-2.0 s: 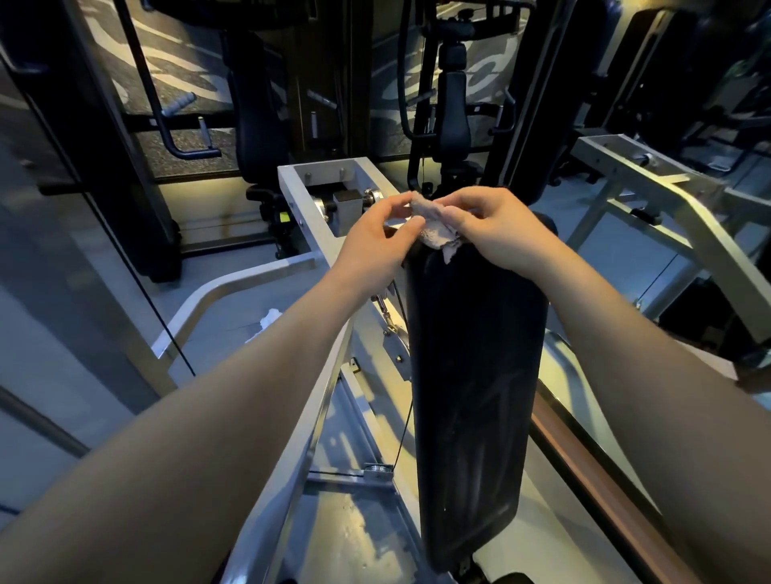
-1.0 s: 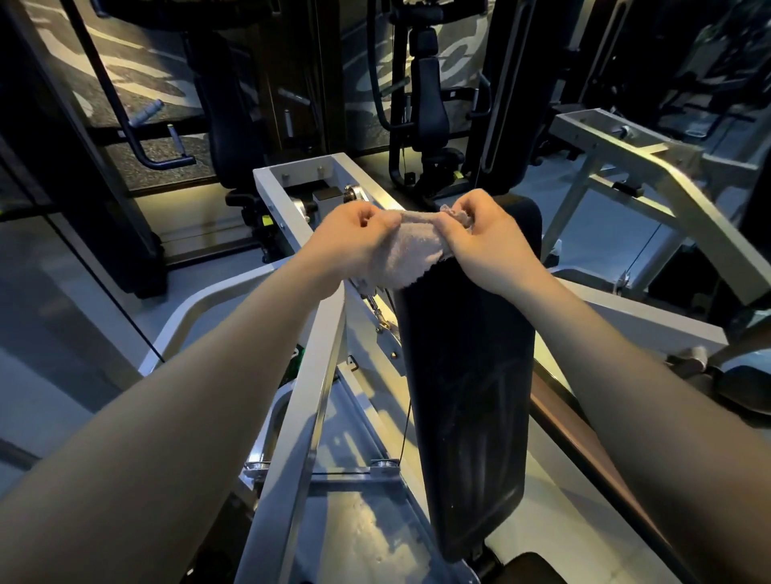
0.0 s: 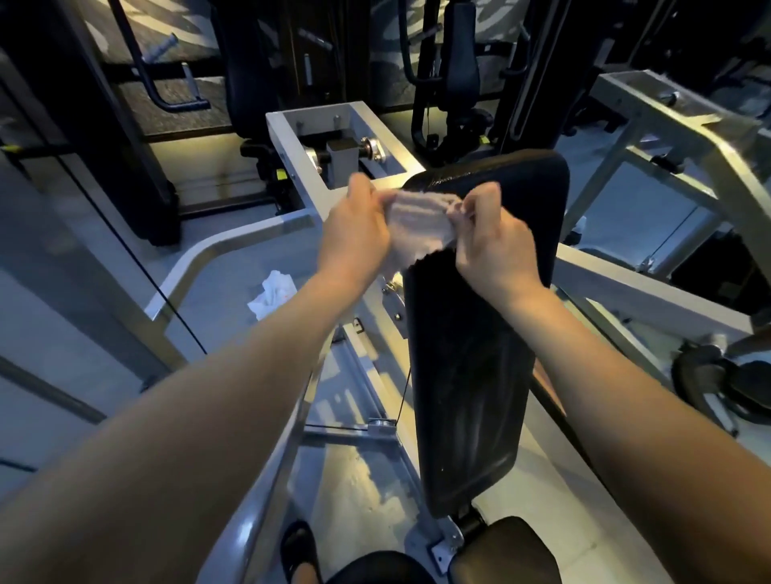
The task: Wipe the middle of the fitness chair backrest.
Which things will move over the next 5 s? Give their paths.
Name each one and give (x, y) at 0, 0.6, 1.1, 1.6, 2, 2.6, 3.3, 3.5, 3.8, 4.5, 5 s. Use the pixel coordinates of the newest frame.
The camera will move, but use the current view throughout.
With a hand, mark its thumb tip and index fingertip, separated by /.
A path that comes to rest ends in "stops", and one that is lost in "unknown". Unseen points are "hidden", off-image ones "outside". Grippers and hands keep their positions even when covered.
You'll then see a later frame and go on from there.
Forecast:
small pale cleaning wipe: (420, 224) (419, 330) (418, 335) (417, 335) (404, 221) (399, 289) (416, 206) (408, 211) (407, 286) (422, 313) (431, 396)
left hand: (376, 192)/(377, 202) (395, 317)/(388, 313) (415, 316)/(416, 332) (400, 316)/(419, 309) (389, 205)/(362, 182) (386, 266)/(384, 254) (412, 177)/(420, 162) (398, 212)/(400, 188) (398, 285)/(404, 284) (415, 303)/(412, 302) (427, 390)/(423, 389)
right hand: (456, 212)/(469, 207) (451, 325)/(459, 321) (445, 278)/(457, 275) (435, 323)/(428, 310) (422, 212)/(428, 196) (417, 291)/(418, 286) (419, 197)/(422, 191) (415, 224)/(418, 226) (418, 293)/(417, 287) (440, 306)/(434, 295) (447, 399)/(446, 395)

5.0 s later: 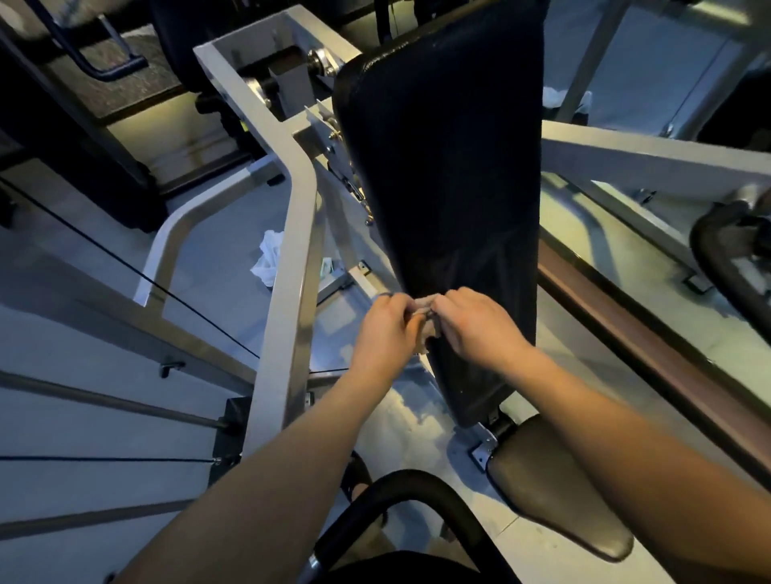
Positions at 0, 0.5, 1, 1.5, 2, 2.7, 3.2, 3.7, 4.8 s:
small pale cleaning wipe: (425, 319) (432, 235) (449, 320) (475, 271) (444, 185) (478, 229) (475, 277) (529, 223) (534, 224)
left hand: (419, 314)/(415, 314) (415, 263)/(419, 251) (431, 312)/(432, 295) (420, 280)/(441, 256) (405, 247)/(404, 147) (398, 242)/(402, 147) (427, 251)/(428, 148) (433, 253)/(469, 161) (431, 251)/(467, 167)
right hand: (441, 318)/(441, 315) (444, 267)/(439, 254) (470, 316)/(467, 311) (478, 276)/(476, 278) (458, 203)/(447, 182) (486, 229)/(478, 222) (475, 275)/(474, 272) (525, 236)/(530, 217) (532, 231)/(536, 217)

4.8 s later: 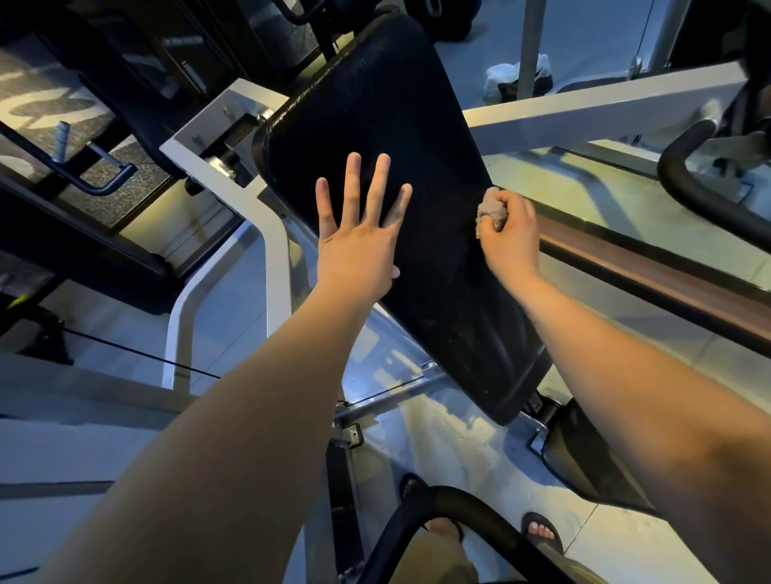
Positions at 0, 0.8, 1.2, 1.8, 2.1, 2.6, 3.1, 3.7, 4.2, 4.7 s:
small pale cleaning wipe: (492, 211) (490, 213) (450, 250) (466, 208) (471, 176) (475, 198) (511, 209) (516, 222) (493, 262) (442, 339)
right hand: (492, 218)/(492, 203) (496, 220)/(490, 210) (455, 259)/(447, 243) (464, 223)/(463, 204) (474, 190)/(470, 176) (479, 208)/(476, 191) (515, 217)/(510, 204) (522, 225)/(515, 219) (498, 262)/(492, 256) (451, 346)/(442, 333)

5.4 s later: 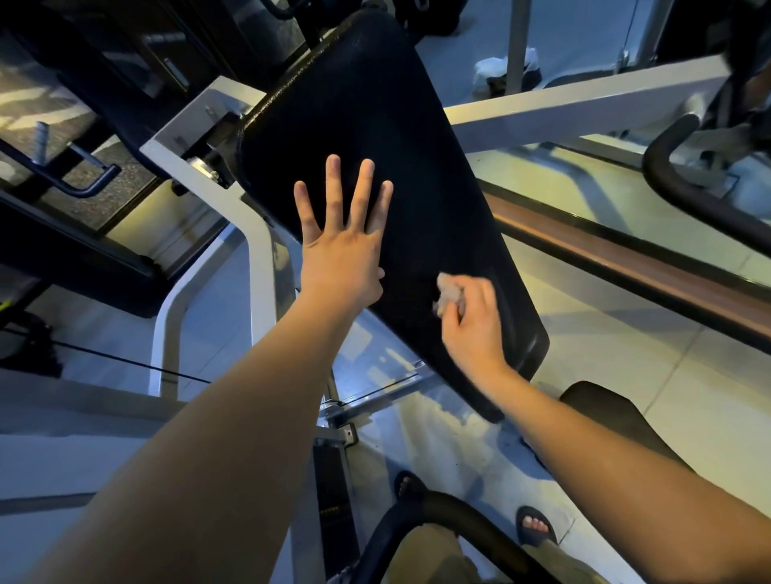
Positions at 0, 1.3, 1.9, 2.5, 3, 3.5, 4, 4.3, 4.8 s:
small pale cleaning wipe: (448, 294) (440, 263) (349, 301) (372, 349) hidden hidden hidden hidden (342, 352)
left hand: (379, 269)/(379, 178) (335, 304)/(348, 245) (395, 435)/(396, 462) (405, 458)/(409, 479) (387, 467)/(392, 489) (384, 462)/(389, 487) (375, 465)/(384, 501) (377, 465)/(386, 491) (375, 464)/(386, 494)
right hand: (452, 297)/(445, 282) (441, 270)/(437, 259) (367, 311)/(349, 297) (397, 348)/(373, 341) (419, 361)/(409, 356) (414, 365)/(398, 359) (417, 377)/(407, 366) (338, 307)/(333, 298) (350, 347)/(327, 348)

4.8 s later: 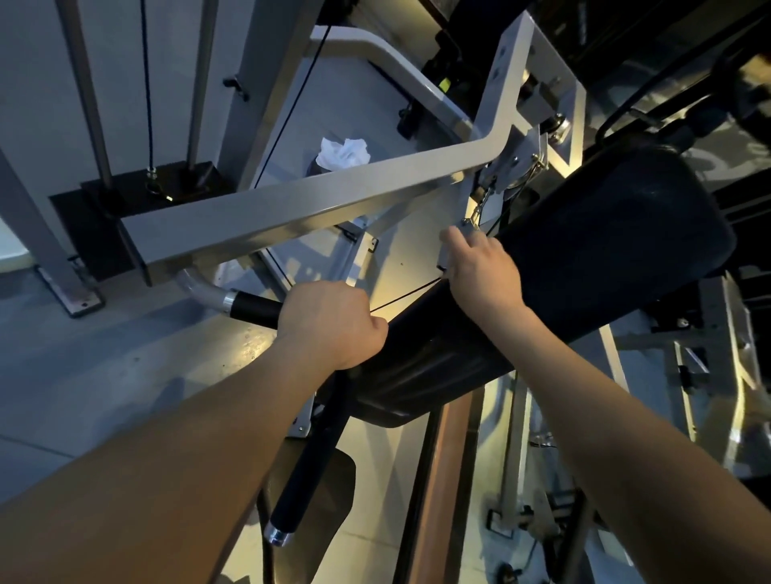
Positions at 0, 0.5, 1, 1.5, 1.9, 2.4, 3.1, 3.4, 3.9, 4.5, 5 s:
small pale cleaning wipe: (447, 253) (446, 288) hidden hidden hidden hidden hidden (412, 317) (462, 388) (572, 445) (610, 388)
left hand: (381, 304)/(349, 319) (388, 306)/(348, 321) (379, 305)/(349, 319) (378, 304)/(354, 316) (367, 303)/(344, 320) (378, 307)/(349, 322) (378, 313)/(348, 327) (377, 313)/(346, 325) (375, 322)/(360, 330) (547, 416)/(534, 414) (657, 332)/(722, 288)
right hand: (455, 260)/(449, 239) (450, 275)/(474, 260) (440, 296)/(445, 285) (364, 341)/(363, 336) (391, 329)/(398, 324) (436, 296)/(441, 287) (519, 236)/(521, 231) (409, 332)/(406, 327) (473, 385)/(469, 376) (591, 430)/(572, 431) (620, 381)/(609, 381)

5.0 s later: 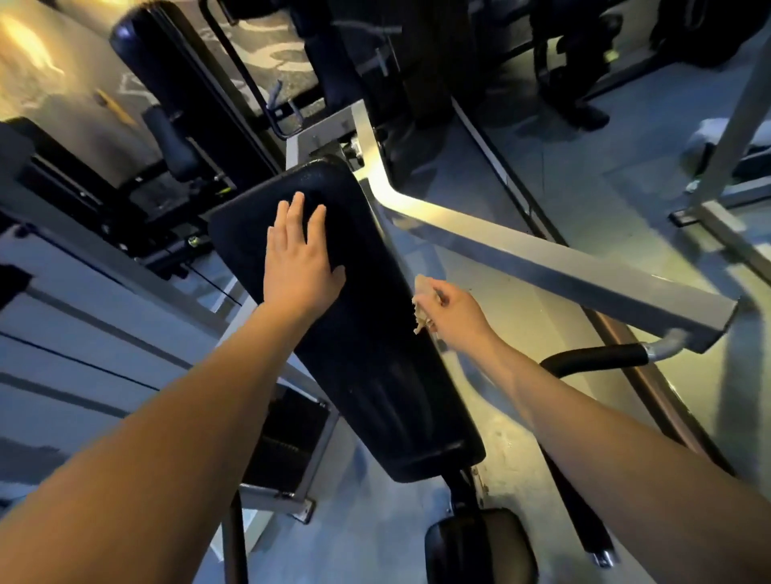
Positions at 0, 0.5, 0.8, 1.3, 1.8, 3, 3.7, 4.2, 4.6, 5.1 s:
small pale cleaning wipe: (423, 307) (388, 247) (395, 255) (422, 312) (441, 348) (434, 330) (450, 364) (455, 374) (457, 384) (449, 368)
left hand: (340, 265)/(313, 204) (371, 275)/(318, 196) (372, 271)/(318, 194) (372, 269)/(317, 194) (392, 311)/(353, 239) (392, 308)/(353, 241) (388, 309)/(356, 249) (404, 318)/(364, 275) stops
right hand: (420, 294)/(415, 303) (396, 243)/(383, 237) (404, 250)/(389, 260) (433, 318)/(426, 317) (449, 361)/(438, 350) (436, 334)/(429, 331) (456, 374)/(448, 365) (461, 393)/(452, 375) (463, 391)/(454, 380) (453, 380)/(449, 365)

